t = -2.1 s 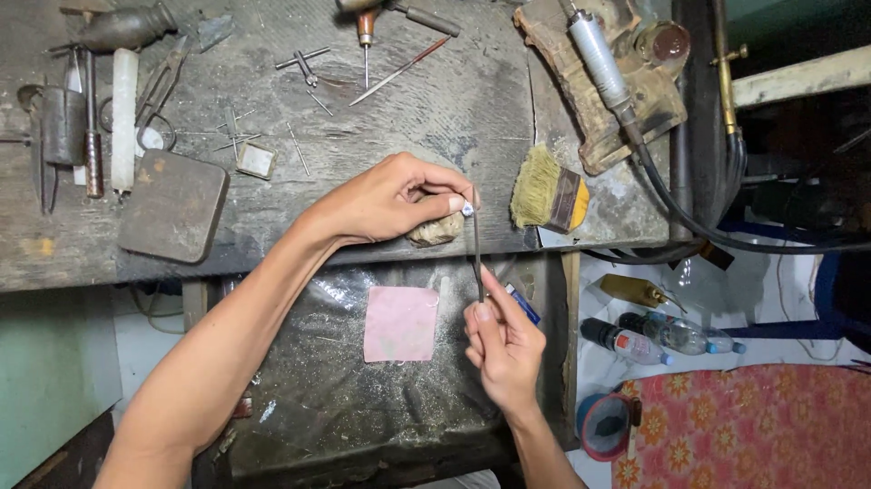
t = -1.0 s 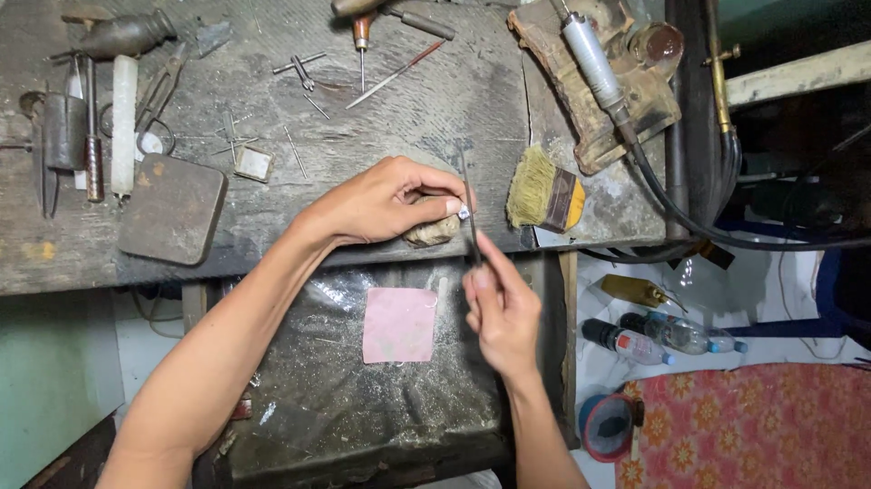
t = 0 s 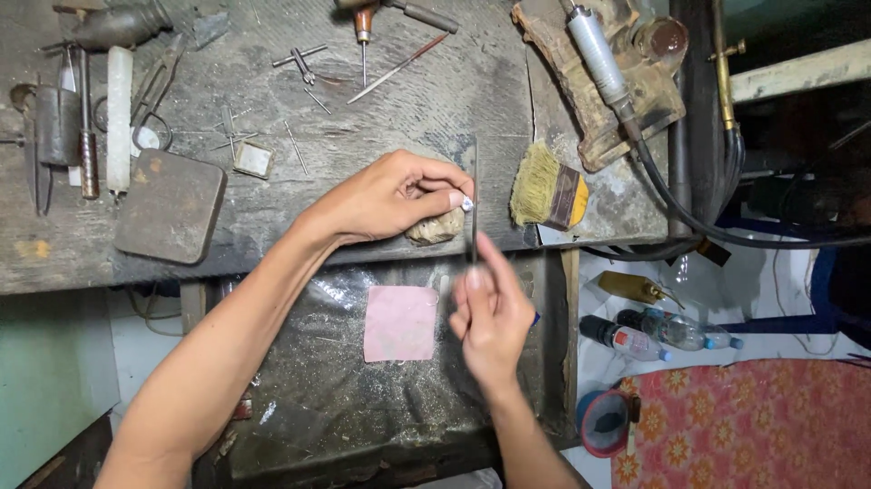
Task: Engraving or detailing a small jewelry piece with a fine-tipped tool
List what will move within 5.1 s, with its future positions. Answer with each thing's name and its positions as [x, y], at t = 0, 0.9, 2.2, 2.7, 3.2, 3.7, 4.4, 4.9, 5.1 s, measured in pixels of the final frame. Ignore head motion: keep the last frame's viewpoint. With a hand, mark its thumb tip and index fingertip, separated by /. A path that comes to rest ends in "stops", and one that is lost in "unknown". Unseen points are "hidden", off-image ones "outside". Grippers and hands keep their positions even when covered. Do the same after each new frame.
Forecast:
thin metal hand file: [475, 211] [469, 228] [465, 230] [469, 217] [461, 229] [454, 234] [466, 222] [472, 233] [470, 249]
right hand: [474, 282]/[481, 240] [465, 295]/[473, 257] [454, 300]/[469, 258] [452, 281]/[471, 240] [424, 294]/[440, 261] [406, 284]/[426, 260] [441, 271]/[453, 243] [455, 295]/[466, 264] [455, 307]/[468, 275]

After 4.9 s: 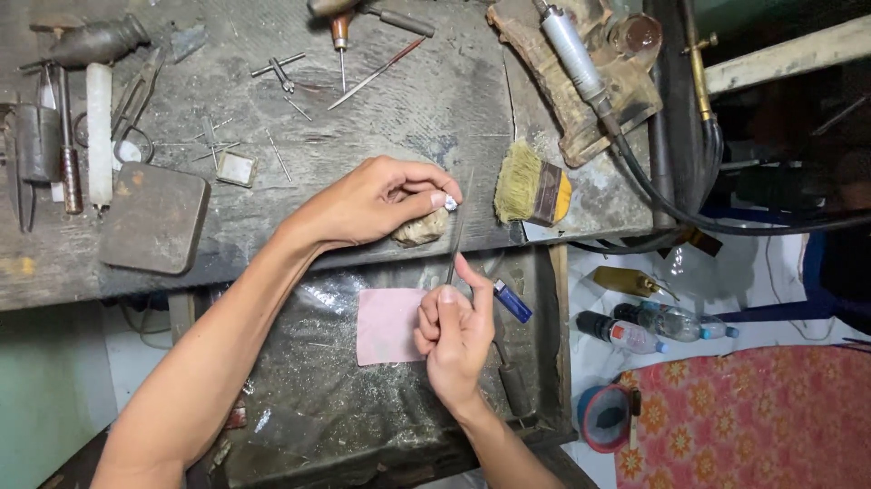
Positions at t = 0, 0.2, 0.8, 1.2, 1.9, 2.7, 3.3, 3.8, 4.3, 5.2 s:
thin metal hand file: [459, 231] [457, 247] [453, 254] [456, 246] [455, 226] [461, 228] [460, 229] [467, 224] [454, 197] [455, 196]
right hand: [443, 294]/[454, 262] [445, 305]/[457, 273] [443, 311]/[449, 283] [449, 306]/[456, 273] [447, 293]/[448, 260] [461, 286]/[458, 264] [468, 288]/[459, 278] [492, 270]/[480, 260] [490, 237]/[477, 225] [482, 247]/[467, 235]

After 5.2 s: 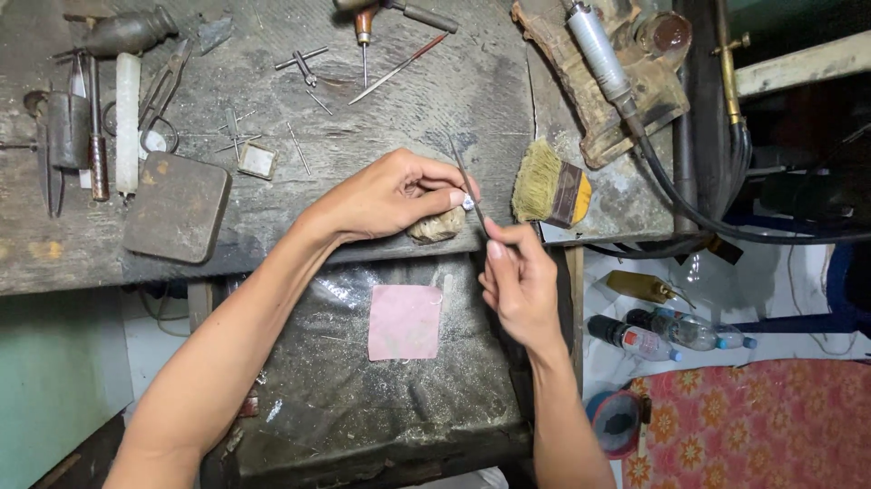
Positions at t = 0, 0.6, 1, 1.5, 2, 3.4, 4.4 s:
thin metal hand file: [472, 194] [483, 228] [481, 231] [477, 204] [471, 184] [476, 224] [474, 226]
right hand: [497, 247]/[483, 234] [502, 280]/[490, 266] [496, 285]/[486, 271] [489, 255]/[479, 246] [488, 241]/[478, 234] [481, 277]/[469, 270] [470, 281]/[461, 268]

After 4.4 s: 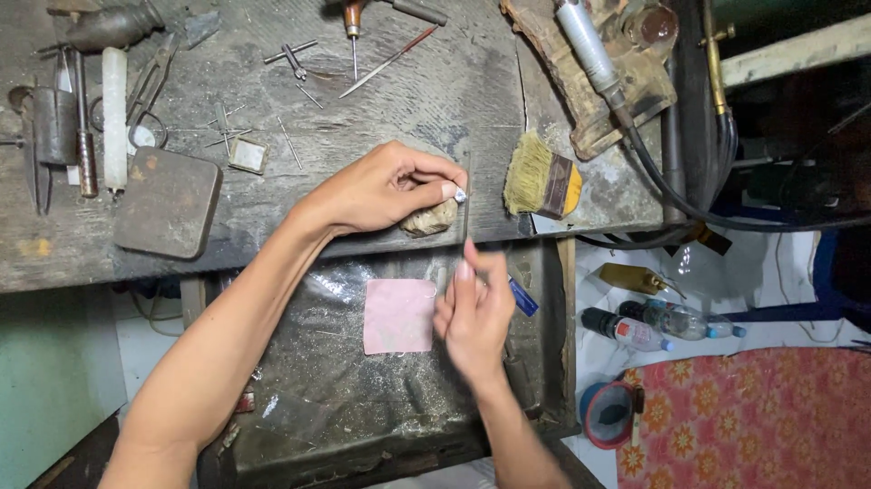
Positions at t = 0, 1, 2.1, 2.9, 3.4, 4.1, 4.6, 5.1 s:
thin metal hand file: [467, 217] [468, 193] [461, 208] [455, 222] [468, 188] [468, 189] [465, 171] [464, 189]
right hand: [464, 272]/[455, 260] [457, 250]/[452, 237] [437, 256]/[438, 242] [436, 273]/[437, 258] [463, 242]/[456, 229] [473, 241]/[462, 234] [476, 228]/[470, 223] [486, 238]/[475, 230]

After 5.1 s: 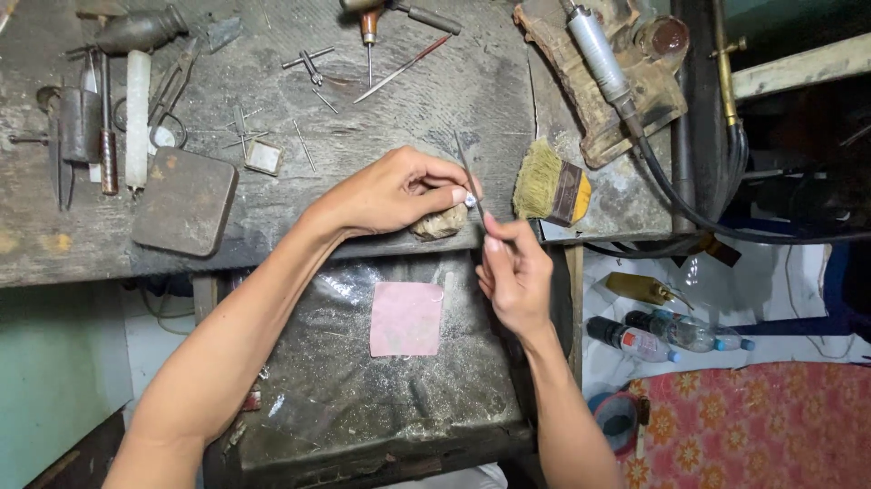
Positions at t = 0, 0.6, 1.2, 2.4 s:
thin metal hand file: [474, 193] [510, 193] [483, 236] [472, 198]
left hand: [463, 192]/[482, 196] [465, 194]/[486, 196] [476, 204]/[487, 192] [473, 208]/[479, 205]
right hand: [495, 243]/[484, 234] [525, 250]/[509, 226] [500, 286]/[494, 267] [489, 244]/[480, 226]

